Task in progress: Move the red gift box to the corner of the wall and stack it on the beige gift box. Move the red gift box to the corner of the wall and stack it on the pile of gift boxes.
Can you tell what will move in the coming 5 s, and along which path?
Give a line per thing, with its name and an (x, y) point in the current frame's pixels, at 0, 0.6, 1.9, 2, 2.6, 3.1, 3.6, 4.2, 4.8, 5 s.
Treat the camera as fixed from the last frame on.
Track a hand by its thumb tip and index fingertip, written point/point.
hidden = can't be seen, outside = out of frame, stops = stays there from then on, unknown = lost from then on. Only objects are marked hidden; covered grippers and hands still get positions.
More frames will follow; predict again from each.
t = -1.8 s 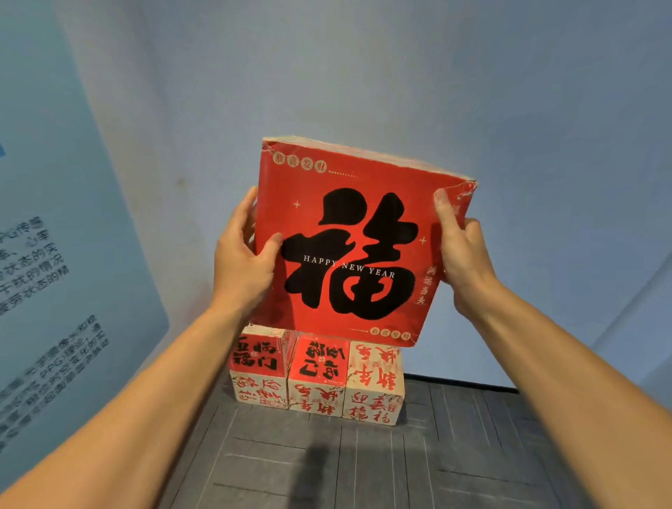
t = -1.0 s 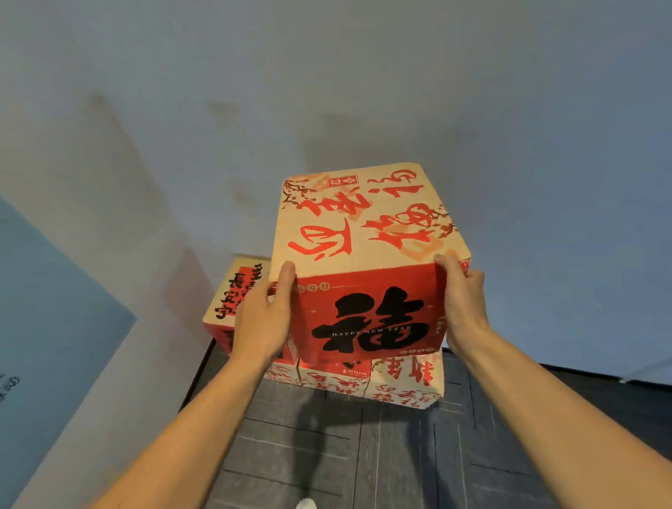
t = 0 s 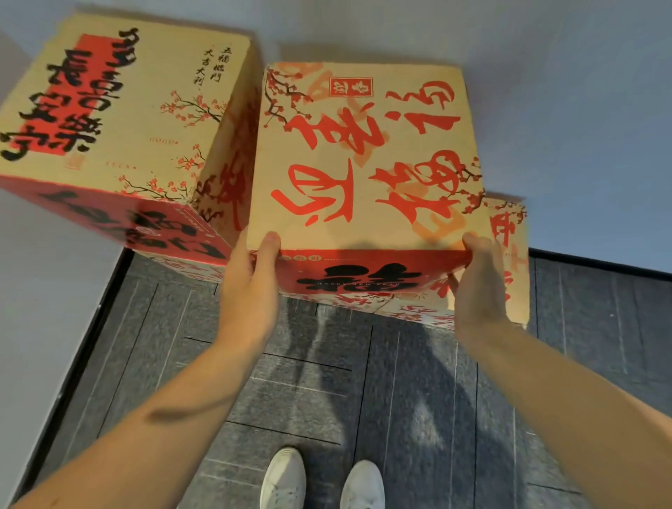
red and beige gift box: (365, 184) (363, 166) (322, 151) (323, 151) hidden hidden hidden hidden hidden hidden
left hand: (269, 230)/(276, 214) (235, 244)/(257, 254) (245, 216)/(244, 225) (244, 216)/(242, 226) unknown
right hand: (464, 232)/(463, 235) (469, 229)/(457, 224) (427, 227)/(435, 217) (427, 227)/(435, 218) outside unknown

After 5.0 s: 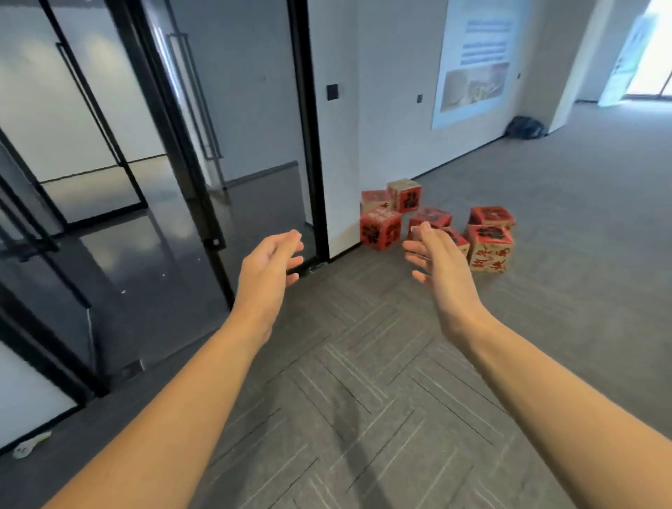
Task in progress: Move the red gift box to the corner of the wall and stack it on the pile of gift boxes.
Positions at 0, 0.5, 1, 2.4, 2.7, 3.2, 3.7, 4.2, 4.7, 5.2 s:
red gift box with black 福 top: (489, 248) (489, 248) (489, 248) (489, 248) (489, 248) (489, 248) (489, 248) (489, 248) (483, 243) (487, 184)
left hand: (293, 233)/(303, 238) (392, 184)/(397, 189) (477, 148)/(478, 153) (541, 106)/(538, 112) (524, 105)/(523, 109) (498, 116)/(496, 120) (497, 160)/(493, 162) (490, 221)/(489, 222) (492, 235)/(490, 238) (492, 168)/(488, 172)
right hand: (424, 224)/(410, 228) (482, 183)/(472, 193) (546, 149)/(538, 158) (582, 104)/(575, 112) (562, 99)/(555, 107) (527, 105)/(520, 114) (500, 146)/(497, 151) (486, 207)/(484, 211) (487, 222)/(485, 225) (490, 158)/(488, 166)

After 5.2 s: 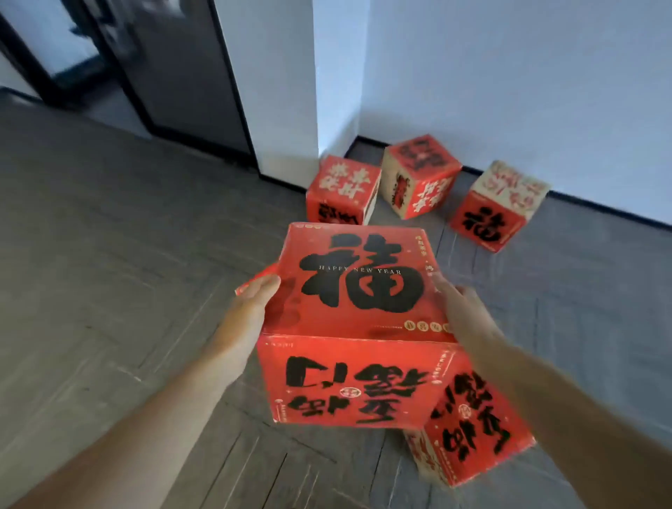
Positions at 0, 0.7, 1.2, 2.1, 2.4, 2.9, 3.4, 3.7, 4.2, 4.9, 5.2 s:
red gift box with black 福 top: (357, 320) hidden hidden hidden hidden outside outside outside outside outside outside

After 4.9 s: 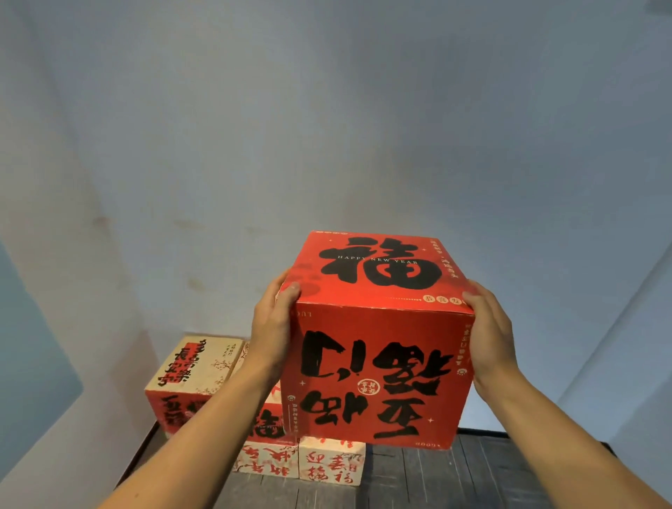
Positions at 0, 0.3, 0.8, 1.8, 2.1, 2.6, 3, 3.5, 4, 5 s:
red gift box with black 福 top: (378, 338) (372, 311) (365, 341) (347, 388) (346, 392) (335, 390) (335, 386) (334, 384) stops
left hand: (298, 285)/(305, 269) (313, 280)/(314, 267) (327, 345)/(322, 330) (318, 405)/(313, 391) (308, 410)/(309, 414) (312, 405)/(300, 414) (309, 407)/(306, 406) (309, 403)/(306, 403) (311, 405)/(302, 408) (304, 248)/(302, 250)
right hand: (471, 293)/(459, 282) (439, 279)/(429, 270) (407, 335)/(401, 325) (382, 396)/(380, 385) (382, 387)/(372, 395) (365, 395)/(363, 393) (367, 392)/(362, 389) (367, 390)/(357, 394) (366, 397)/(360, 402) (372, 249)/(370, 244)

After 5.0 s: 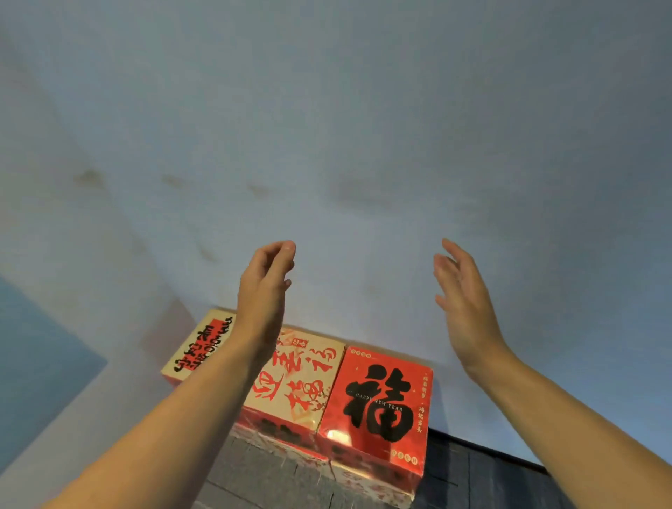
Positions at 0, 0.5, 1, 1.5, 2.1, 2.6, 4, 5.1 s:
left hand: (288, 246)/(293, 246) (181, 65)/(217, 81) (312, 84)/(340, 86) unknown
right hand: (437, 258)/(438, 238) (545, 73)/(502, 88) (514, 104)/(529, 99) unknown

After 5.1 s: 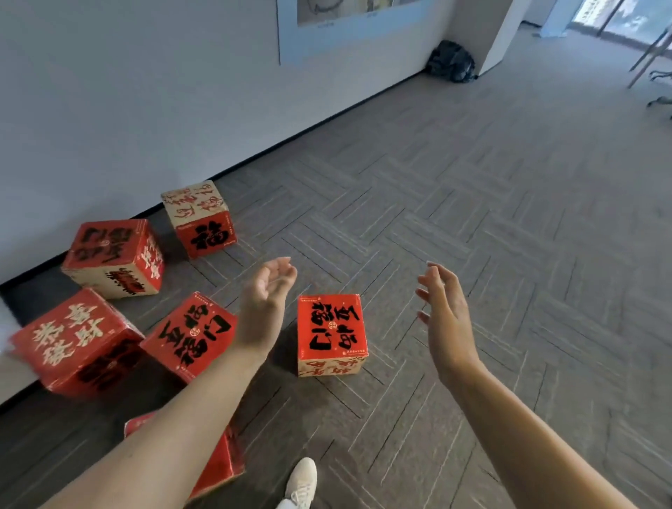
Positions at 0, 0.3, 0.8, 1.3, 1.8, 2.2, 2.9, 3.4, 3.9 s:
red gift box with 五福临门 top: (332, 334) (332, 334) (332, 334) (330, 332) (321, 281) (295, 166) outside hidden hidden
left hand: (295, 266)/(297, 260) (310, 239)/(304, 239) (303, 302)/(302, 305) (304, 335)/(298, 336) (292, 289)/(283, 283) (246, 137)/(239, 131) unknown
right hand: (439, 266)/(427, 260) (403, 221)/(395, 223) (365, 285)/(362, 290) (356, 320)/(358, 322) (361, 268)/(359, 263) (364, 118)/(358, 120) outside unknown

